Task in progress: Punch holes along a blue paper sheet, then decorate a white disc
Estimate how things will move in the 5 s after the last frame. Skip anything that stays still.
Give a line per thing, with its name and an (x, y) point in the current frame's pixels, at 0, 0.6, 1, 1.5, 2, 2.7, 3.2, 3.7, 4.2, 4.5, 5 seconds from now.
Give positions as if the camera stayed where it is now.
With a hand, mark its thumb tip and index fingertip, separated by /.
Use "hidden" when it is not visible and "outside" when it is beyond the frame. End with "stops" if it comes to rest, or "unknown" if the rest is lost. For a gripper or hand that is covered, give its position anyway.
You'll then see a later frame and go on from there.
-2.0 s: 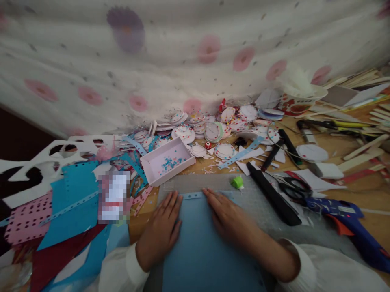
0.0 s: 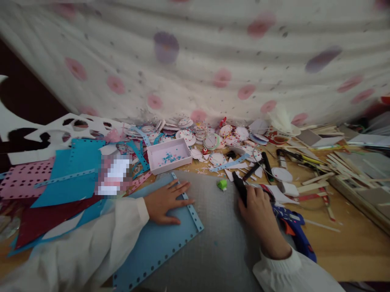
light blue paper sheet with punched edges: (157, 237) (155, 227) (156, 224) (155, 225) (157, 226) (157, 226) (157, 226) (157, 225) (157, 227) (156, 227) (156, 224)
black utility knife: (241, 190) (235, 241) (233, 255) (219, 252) (220, 251) (220, 253) (219, 252) (220, 246) (210, 225) (199, 207) (184, 185)
left hand: (182, 226)/(196, 200) (192, 230)/(190, 194) (191, 224)/(190, 193) (193, 220)/(184, 186) (196, 224)/(184, 190) (198, 231)/(185, 190) unknown
right hand: (241, 196)/(244, 188) (238, 260)/(230, 232) (240, 273)/(229, 246) (236, 271)/(222, 250) (237, 269)/(224, 250) (236, 272)/(223, 252) (238, 272)/(225, 252) (236, 263)/(224, 245) (220, 236)/(210, 222) (208, 217)/(199, 205) (191, 191)/(186, 183)

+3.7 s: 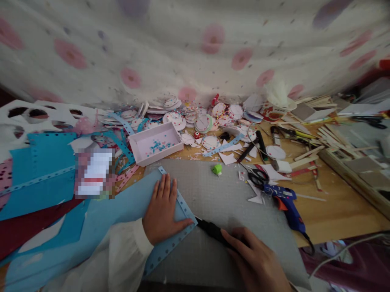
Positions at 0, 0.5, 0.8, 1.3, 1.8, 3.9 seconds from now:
light blue paper sheet with punched edges: (149, 222) (150, 224) (149, 224) (148, 220) (153, 212) (158, 197)
black utility knife: (217, 233) (206, 213) (193, 197) (176, 176) (189, 172) hidden
narrow blue punched paper strip: hidden hidden hidden hidden (169, 186) (135, 129)
left hand: (194, 221)/(177, 181) (193, 223)/(176, 181) (193, 223)/(175, 181) (193, 224)/(174, 183) (164, 193)/(172, 188) (145, 167)/(147, 164)
right hand: (233, 247)/(220, 232) (217, 223)/(206, 211) (203, 205)/(194, 195) (184, 181)/(178, 173) (198, 180)/(193, 171) (204, 174)/(200, 173)

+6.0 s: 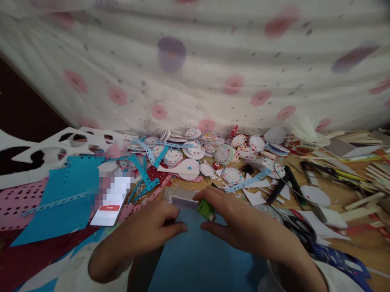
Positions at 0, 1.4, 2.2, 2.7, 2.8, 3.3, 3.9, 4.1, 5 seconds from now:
light blue paper sheet with punched edges: hidden (199, 288) outside outside outside outside outside outside outside
small green hole punch: (206, 210) (199, 219) (191, 220) (192, 225) (190, 226) (190, 225) (194, 222) (195, 223) (189, 219)
right hand: (206, 224)/(195, 207) (194, 237)/(186, 213) (188, 244)/(187, 224) (191, 237)/(187, 227) (191, 238)/(183, 227) (190, 237)/(186, 225) (192, 240)/(191, 223) (192, 238)/(190, 223) (191, 230)/(184, 220)

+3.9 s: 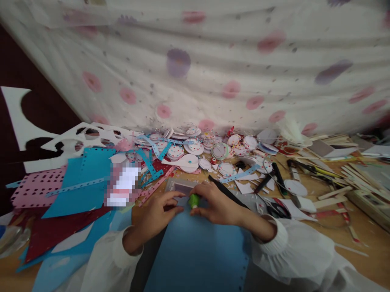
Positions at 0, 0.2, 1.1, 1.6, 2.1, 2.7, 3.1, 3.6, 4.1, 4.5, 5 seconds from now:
light blue paper sheet with punched edges: (198, 250) (199, 250) (195, 251) (192, 246) (196, 246) (192, 228) (188, 226) (188, 230) (187, 234) stops
small green hole punch: (194, 200) (194, 201) (190, 199) (192, 203) (192, 201) (196, 190) (192, 193) (189, 193) (189, 190) stops
left hand: (182, 208)/(185, 196) (184, 209)/(186, 195) (182, 202)/(183, 183) unknown
right hand: (192, 213)/(191, 201) (192, 212)/(190, 201) (191, 207)/(186, 199) (191, 210)/(189, 202) (191, 209)/(189, 200) (192, 202)/(192, 193) (189, 204)/(188, 194) (186, 204)/(187, 195) (186, 200)/(183, 188) (189, 201)/(183, 192) (184, 201)/(181, 190)

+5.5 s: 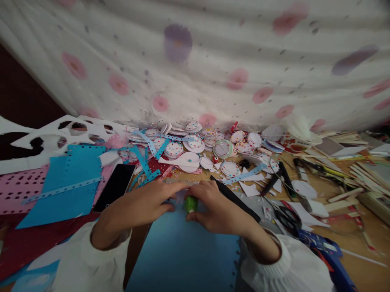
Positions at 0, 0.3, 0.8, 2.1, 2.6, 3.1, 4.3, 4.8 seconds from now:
light blue paper sheet with punched edges: (186, 251) (186, 258) (179, 266) hidden hidden (65, 133) stops
small green hole punch: (191, 204) (191, 209) (189, 209) (216, 234) (215, 233) (215, 233) (272, 213) (247, 199)
shallow white box of confetti: (182, 195) (182, 195) (182, 195) (182, 195) (182, 195) (182, 195) (185, 242) (183, 238)
left hand: (172, 206)/(197, 188) (177, 223)/(193, 188) (189, 227)/(198, 195) unknown
right hand: (188, 218)/(187, 204) (189, 217)/(186, 206) (190, 217)/(183, 207) (211, 243)/(212, 230) (211, 242)/(213, 231) (212, 242)/(213, 230) (262, 213)/(270, 205) (241, 202)/(244, 193)

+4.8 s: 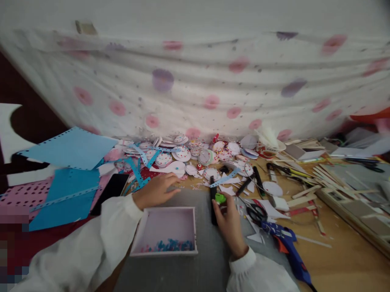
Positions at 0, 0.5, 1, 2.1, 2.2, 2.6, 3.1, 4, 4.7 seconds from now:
shallow white box of confetti: (165, 231) (165, 231) (165, 231) (179, 194) (180, 193) (180, 193) (180, 193) (180, 193) (132, 213)
white paper disc: (191, 170) (191, 164) (173, 177) (166, 250) (165, 250) (168, 250) (173, 250) (175, 243) (175, 243)
left hand: (180, 190)/(183, 185) (191, 165)/(191, 168) (177, 169)/(181, 169) (159, 252)/(171, 238) (153, 256)/(167, 237) (168, 263)/(175, 229) (173, 264)/(181, 237) (164, 212)/(168, 198) (110, 244)/(116, 237)
right hand: (215, 200)/(219, 193) (220, 200)/(224, 191) (220, 204)/(217, 197) (204, 219)/(196, 213) (203, 237)/(192, 230) (185, 261)/(173, 251) (203, 251)/(188, 239) (240, 191)/(233, 192) (194, 157)/(195, 154)

